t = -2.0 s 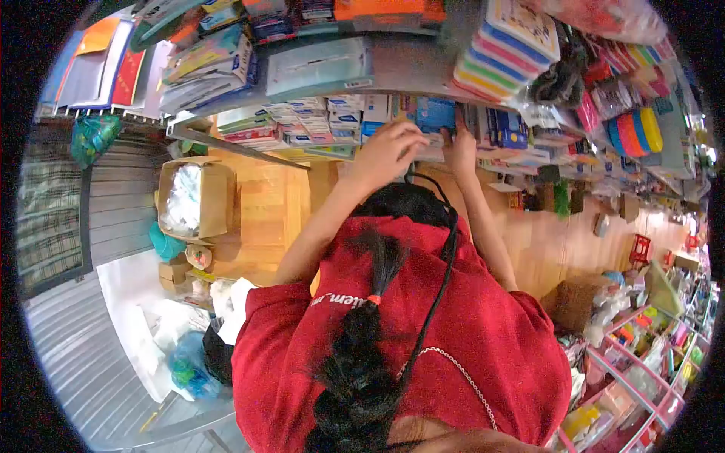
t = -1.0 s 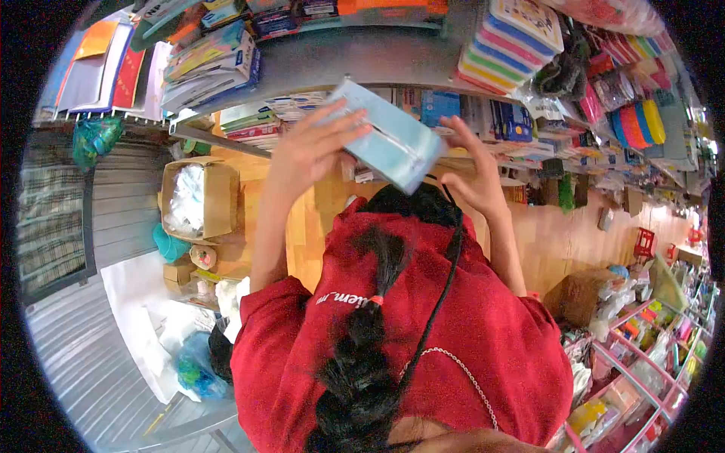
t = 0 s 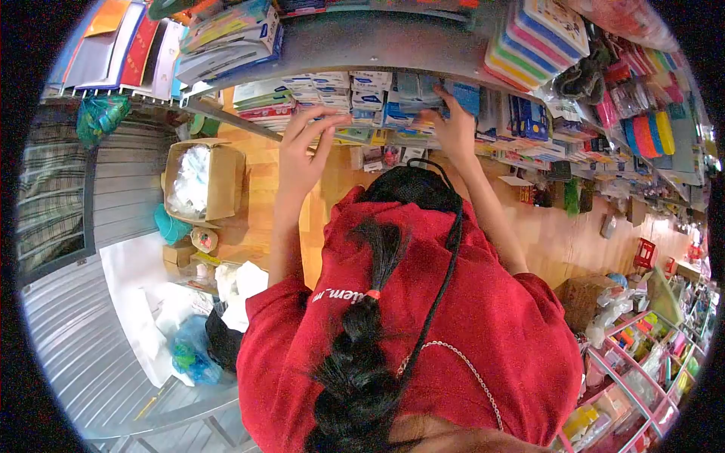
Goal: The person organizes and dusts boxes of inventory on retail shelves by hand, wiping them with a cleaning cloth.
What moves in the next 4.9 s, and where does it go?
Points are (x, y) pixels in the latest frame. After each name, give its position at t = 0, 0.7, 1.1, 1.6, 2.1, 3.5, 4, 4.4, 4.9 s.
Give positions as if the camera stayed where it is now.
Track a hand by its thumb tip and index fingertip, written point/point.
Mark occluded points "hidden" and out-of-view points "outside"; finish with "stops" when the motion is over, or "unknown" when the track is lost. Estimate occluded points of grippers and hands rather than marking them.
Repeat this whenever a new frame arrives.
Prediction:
light blue pen box: (416, 91) (417, 89) (438, 94) (495, 138) (509, 158) (498, 150) (492, 148) (488, 149) (477, 157)
colorful pastel pen box: (224, 23) (224, 23) (239, 16) (388, 135) (424, 117) (431, 98) stops
left hand: (332, 127)/(341, 116) (213, 31)/(203, 12) (219, 30)/(221, 18) (364, 142)/(386, 129) (398, 121)/(427, 119) (415, 114)/(430, 93) (416, 121)/(427, 106) (410, 117)/(423, 102) (431, 122)/(435, 109)
right hand: (425, 113)/(437, 90) (421, 101)/(433, 82) (456, 115)/(460, 95) (508, 185)/(518, 163) (519, 198)/(531, 181) (510, 194)/(521, 175) (504, 194)/(513, 174) (498, 194)/(508, 174) (503, 200)/(509, 179)

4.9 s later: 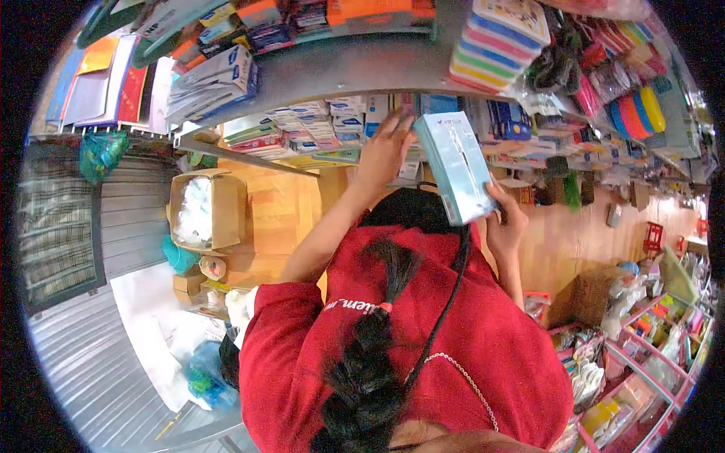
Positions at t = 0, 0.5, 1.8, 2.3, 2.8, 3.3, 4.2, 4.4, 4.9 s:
light blue pen box: (455, 166) (338, 76) (330, 69) stops
white and blue pen boxes: (211, 83) (213, 81) (461, 161) (448, 112) stops
dark blue game-print box: (246, 88) (246, 88) (246, 88) (246, 88) (246, 88) (230, 106) (511, 156) (526, 139) (519, 123)
left hand: (406, 138)/(410, 125) (225, 101)/(205, 78) (367, 121)/(381, 91) (304, 121)/(317, 105) (253, 104)/(230, 80) (237, 123)/(226, 101) (487, 168)/(487, 170) (492, 176)/(497, 173) (413, 115)/(408, 91)
right hand: (486, 207)/(489, 185) (386, 101)/(369, 74) (481, 204)/(491, 173) (452, 128)/(460, 110) (449, 126)/(462, 109) (453, 137)/(474, 115) (518, 196)/(533, 163) (529, 165)/(544, 139) (535, 142)/(554, 125)

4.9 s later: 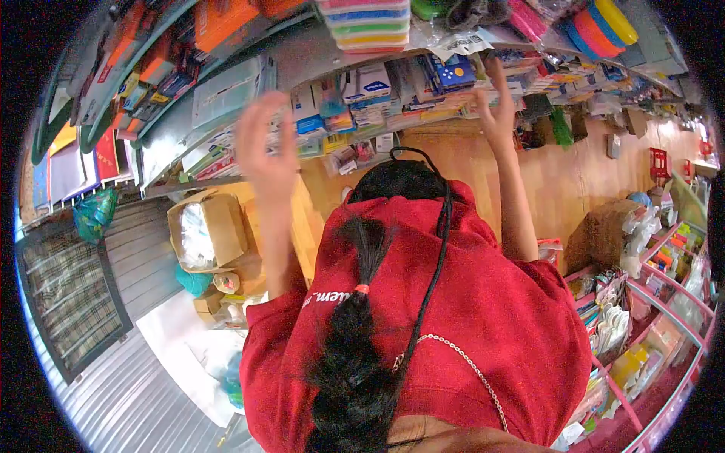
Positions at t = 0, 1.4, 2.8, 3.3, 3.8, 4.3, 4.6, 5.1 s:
light blue pen box: (232, 93) (306, 105) (326, 101) (326, 101) (326, 101) hidden hidden hidden
orange Flexio battery box: (224, 19) (224, 19) (223, 14) (201, 92) (226, 146) (208, 118) (217, 109) (195, 127)
grey cleaning cloth: (477, 12) (477, 12) (477, 12) (477, 12) (477, 12) outside (518, 1) (206, 108)
left hand: (293, 114)/(280, 94) (295, 136)/(308, 105) (264, 13)/(198, 40) (216, 132)/(179, 143) (221, 204)/(189, 186) (189, 168)/(169, 135) (197, 161)/(171, 128) (199, 157)/(181, 129)
right hand: (475, 88)/(493, 63) (323, 114)/(337, 91) (412, 118)/(394, 113) (466, 115)/(434, 121) unknown

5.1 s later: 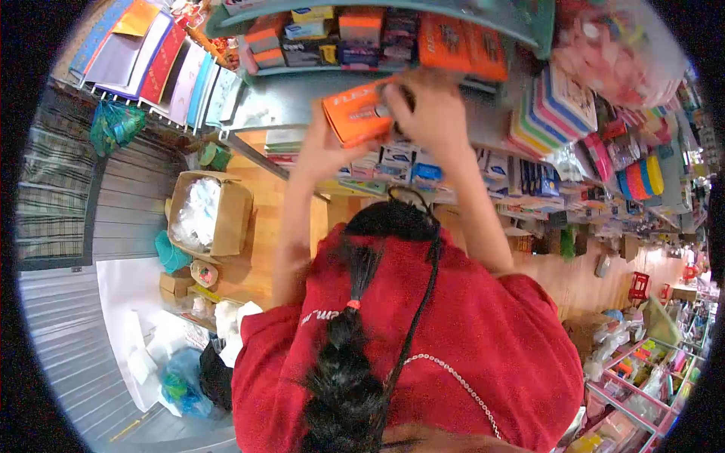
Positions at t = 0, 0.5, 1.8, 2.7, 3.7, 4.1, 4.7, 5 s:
orange Flexio battery box: (365, 111) (379, 115) (385, 115) (350, 111) (344, 145) (368, 172) (358, 172) (339, 163)
grey cleaning cloth: (393, 104) (382, 93) (416, 103) (429, 144) (388, 135) (401, 132) (398, 144) (381, 178)
left hand: (375, 144)/(350, 102) (371, 144)/(348, 98) (371, 156)/(347, 106) (281, 120)/(280, 87) (268, 93)/(318, 73) (291, 99)/(350, 82) (278, 103)/(337, 81) (278, 87)/(339, 73)
right hand: (393, 94)/(400, 84) (385, 95)/(387, 78) (412, 100)/(410, 86) (430, 135)/(431, 119) (379, 100)/(360, 87) (399, 92)/(386, 74) (388, 114)/(380, 91) (377, 142)/(375, 103)

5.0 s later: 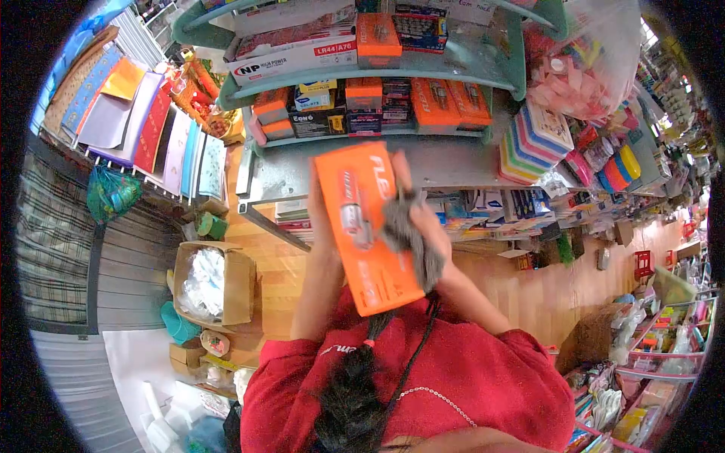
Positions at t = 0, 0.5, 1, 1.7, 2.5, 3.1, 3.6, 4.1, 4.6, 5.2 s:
orange Flexio battery box: (367, 226) (341, 199) (359, 216) (314, 168) (311, 157) stops
orange Flexio battery box with handwriting: (434, 104) (434, 104) (434, 104) (434, 104) (434, 104) (435, 105) (439, 119) (435, 163) (441, 166) (436, 153)
grey cleaning cloth: (412, 236) (423, 259) (442, 262) (361, 178) (478, 199) (497, 204) (497, 205) (501, 206) stops
left hand: (307, 162)/(359, 145) (259, 182)/(299, 136) (261, 202)/(292, 169) (265, 177)/(273, 182) (447, 132)/(443, 99) (440, 136)/(443, 97) (444, 164)/(445, 115) (405, 192)/(430, 175) (400, 186)/(432, 176) (395, 197)/(420, 156)
right hand: (409, 206)/(396, 170) (405, 231)/(380, 214) (411, 227)/(380, 221) (354, 170)/(371, 144) (468, 192)/(473, 167) (488, 196)/(489, 181) (490, 196)/(490, 183) (496, 196)/(493, 187) stops

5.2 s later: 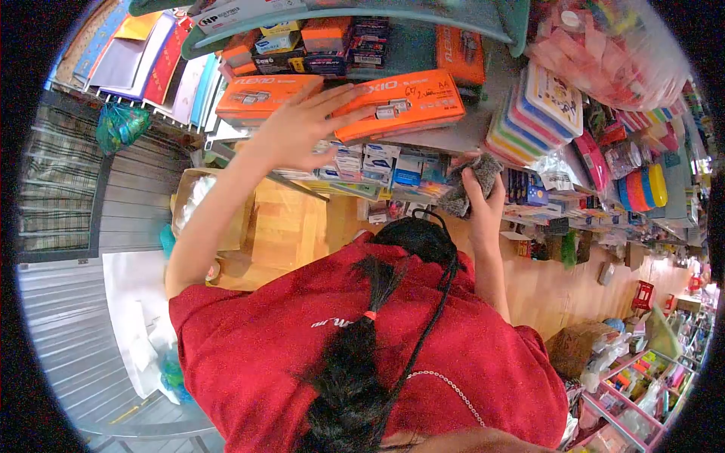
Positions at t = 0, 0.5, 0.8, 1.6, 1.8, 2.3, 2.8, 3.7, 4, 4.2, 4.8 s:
orange Flexio battery box with handwriting: (397, 104) (397, 111) (395, 107) (395, 107) (395, 107) (396, 115) (397, 118) (407, 132) stops
grey cleaning cloth: (472, 183) (472, 189) (478, 185) (411, 103) (415, 114) (409, 130) (441, 173) (428, 120) (443, 118) (410, 107) (434, 123)
left hand: (338, 148)/(369, 105) (357, 128)/(376, 97) (383, 139)/(393, 93) (425, 137)/(438, 97) (420, 137)/(436, 110) (392, 145)/(425, 134) (436, 173)/(455, 147) (418, 130)/(422, 121) (437, 121)/(435, 112) (407, 109)/(407, 99) (426, 128)/(429, 108)
right hand: (466, 171)/(466, 159) (465, 177)/(467, 162) (481, 174)/(487, 155) (462, 164)/(454, 151) (461, 165)/(451, 156) (465, 149)/(434, 151) (437, 166)/(433, 158) (450, 165)/(442, 157) (447, 163)/(438, 161) (448, 163)/(438, 159) (452, 160)/(439, 162)

